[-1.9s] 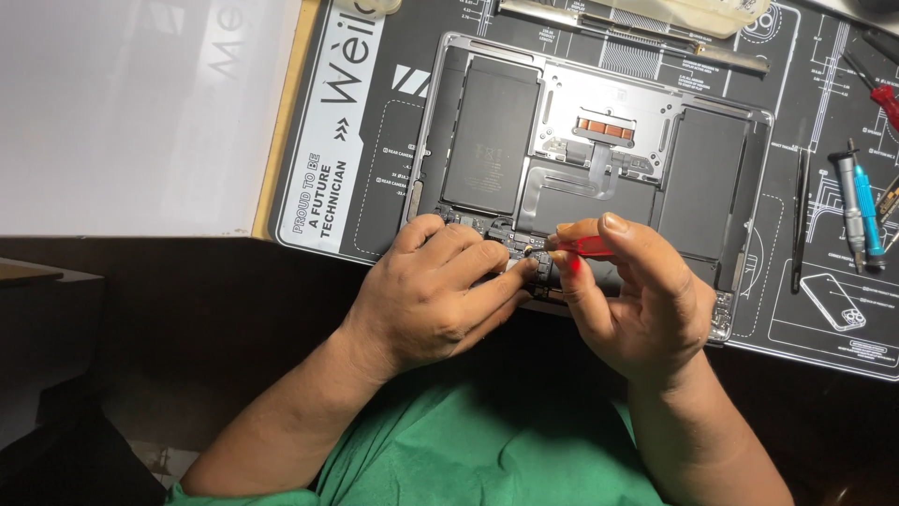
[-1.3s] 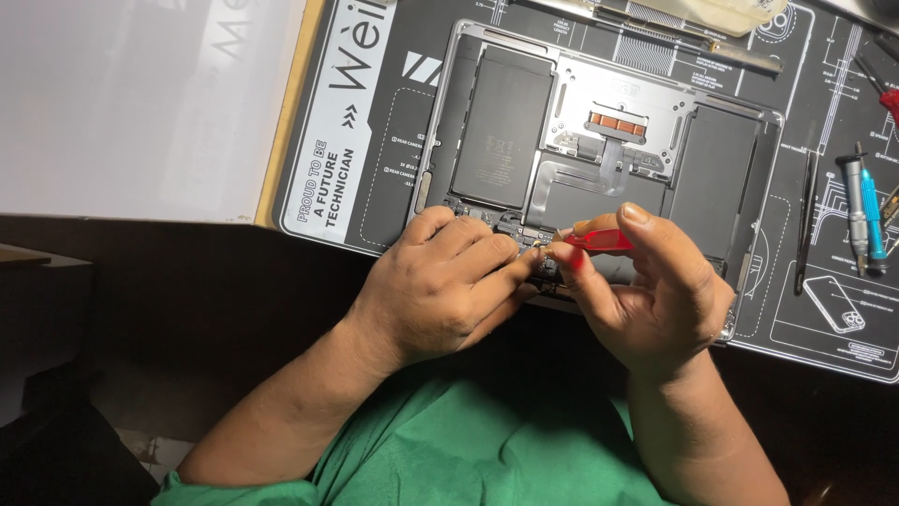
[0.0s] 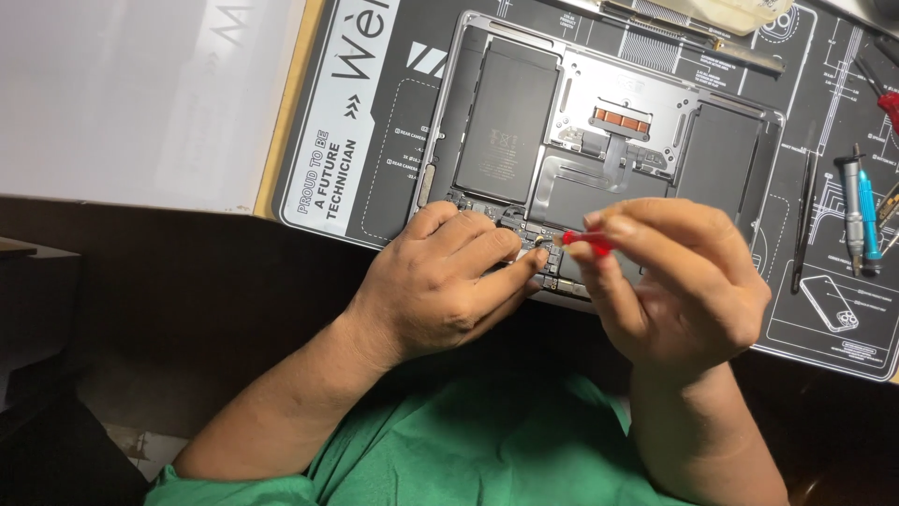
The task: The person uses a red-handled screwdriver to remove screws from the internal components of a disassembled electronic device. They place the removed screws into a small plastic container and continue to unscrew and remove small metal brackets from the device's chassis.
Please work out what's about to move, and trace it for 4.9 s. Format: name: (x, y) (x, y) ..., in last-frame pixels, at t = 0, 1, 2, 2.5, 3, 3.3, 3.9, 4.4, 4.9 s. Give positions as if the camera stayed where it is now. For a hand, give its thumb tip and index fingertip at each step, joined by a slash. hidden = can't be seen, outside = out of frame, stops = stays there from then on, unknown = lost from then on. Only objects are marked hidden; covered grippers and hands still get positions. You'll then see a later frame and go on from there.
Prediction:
red-handled screwdriver: (579, 240) (578, 235) (575, 244) (578, 245) (576, 242) (578, 239) (578, 239) (580, 240) (801, 266)
left hand: (541, 261)/(526, 262) (489, 233)/(493, 208) (460, 185)/(465, 156) (462, 186)/(464, 161) (462, 186)/(464, 161) (462, 186)/(465, 161) (462, 186)/(464, 162) (461, 186)/(463, 161) (457, 180)/(461, 149)
right hand: (581, 246)/(607, 228) (593, 233)/(619, 215) (580, 275)/(612, 235) (595, 252)/(616, 236) (584, 241)/(614, 227) (591, 261)/(618, 232) (596, 244)/(620, 231) (599, 250)/(635, 230) (808, 264)/(810, 248)

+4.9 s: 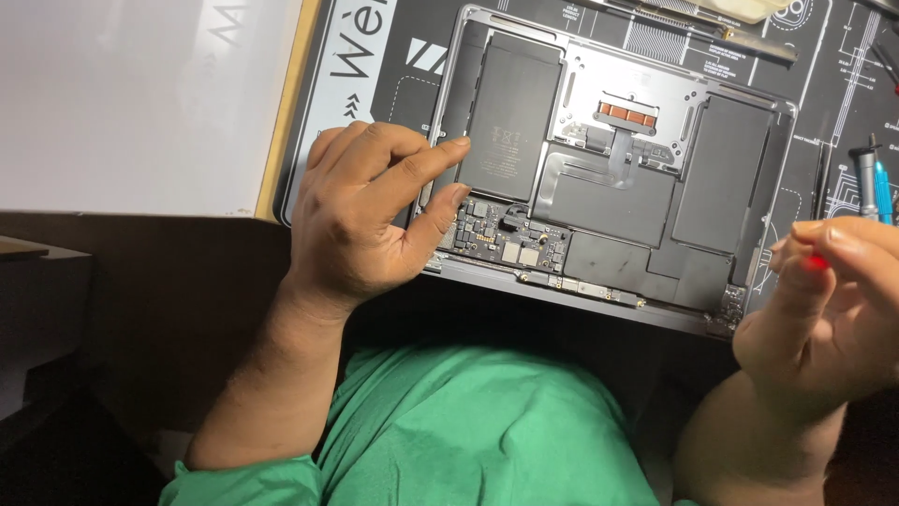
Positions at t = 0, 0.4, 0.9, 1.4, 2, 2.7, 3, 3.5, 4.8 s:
red-handled screwdriver: (813, 261) (821, 257) (816, 258) (808, 255) (792, 256) (787, 263) stops
left hand: (458, 178)/(462, 146) (462, 174)/(465, 143) (401, 139)/(392, 112) (411, 211)/(420, 201) (442, 259)/(450, 238) (435, 256)/(440, 231) (442, 249)/(435, 233) (443, 249)/(436, 229) (436, 254)/(413, 215)
right hand: (821, 259)/(823, 243) (810, 237)/(816, 221) (802, 241)/(817, 227) (784, 244)/(803, 223) (766, 244)/(790, 225) (758, 249)/(787, 230) (757, 251)/(786, 232) (748, 253)/(779, 233) (750, 254)/(781, 233)

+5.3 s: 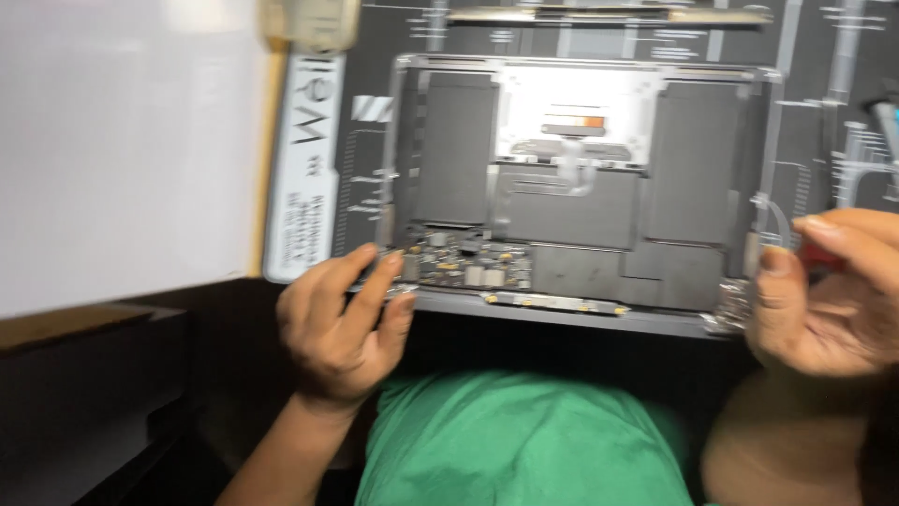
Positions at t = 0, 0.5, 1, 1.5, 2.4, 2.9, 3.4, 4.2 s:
red-handled screwdriver: (815, 254) (828, 246) (844, 237) (862, 226) (858, 234) outside (864, 47) (842, 44)
left hand: (405, 295)/(395, 260) (408, 289)/(398, 258) (408, 298)/(402, 261) (400, 302)/(397, 270) (438, 322)/(400, 264) (400, 277)/(373, 248) (545, 77)/(550, 72) outside
right hand: (783, 242)/(820, 228) (896, 253)/outside (862, 241)/outside (839, 226)/(870, 195) (848, 218)/(869, 190) outside (830, 68)/(851, 23) (856, 64)/(852, 15)

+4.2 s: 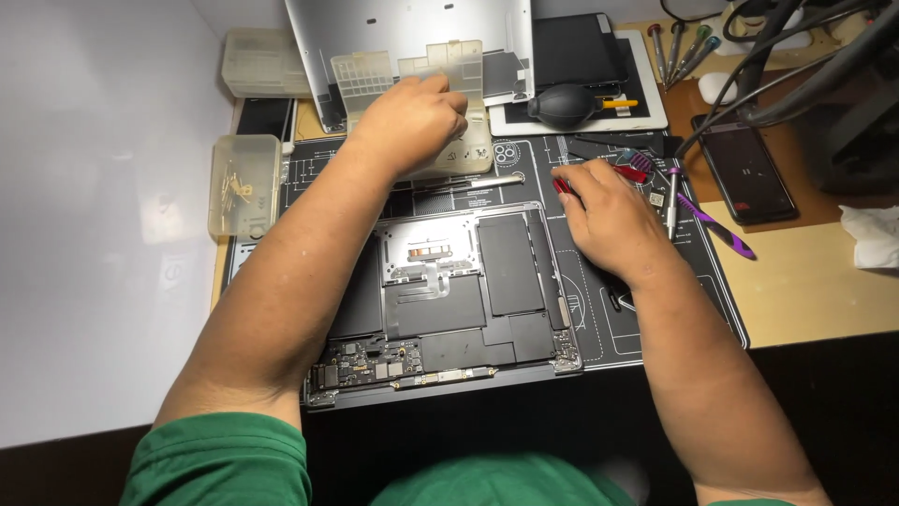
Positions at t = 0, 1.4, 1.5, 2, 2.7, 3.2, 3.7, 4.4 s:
small metal bracket: hidden (615, 361) (591, 356) (581, 333) (581, 338) (550, 342) stops
left hand: (439, 127)/(439, 135) (531, 346)/(534, 344) (546, 347)/(549, 344) (557, 333)/(570, 333) (541, 360)/(546, 349) (503, 370)/(518, 362) (520, 365)/(535, 350) (523, 360)/(535, 343)
right hand: (566, 197)/(557, 174) (598, 359)/(599, 350) (588, 358)/(587, 348) (593, 353)/(587, 329) (594, 330)/(590, 329) (555, 334)/(562, 345) (557, 335)/(557, 335) (568, 362)/(558, 346)

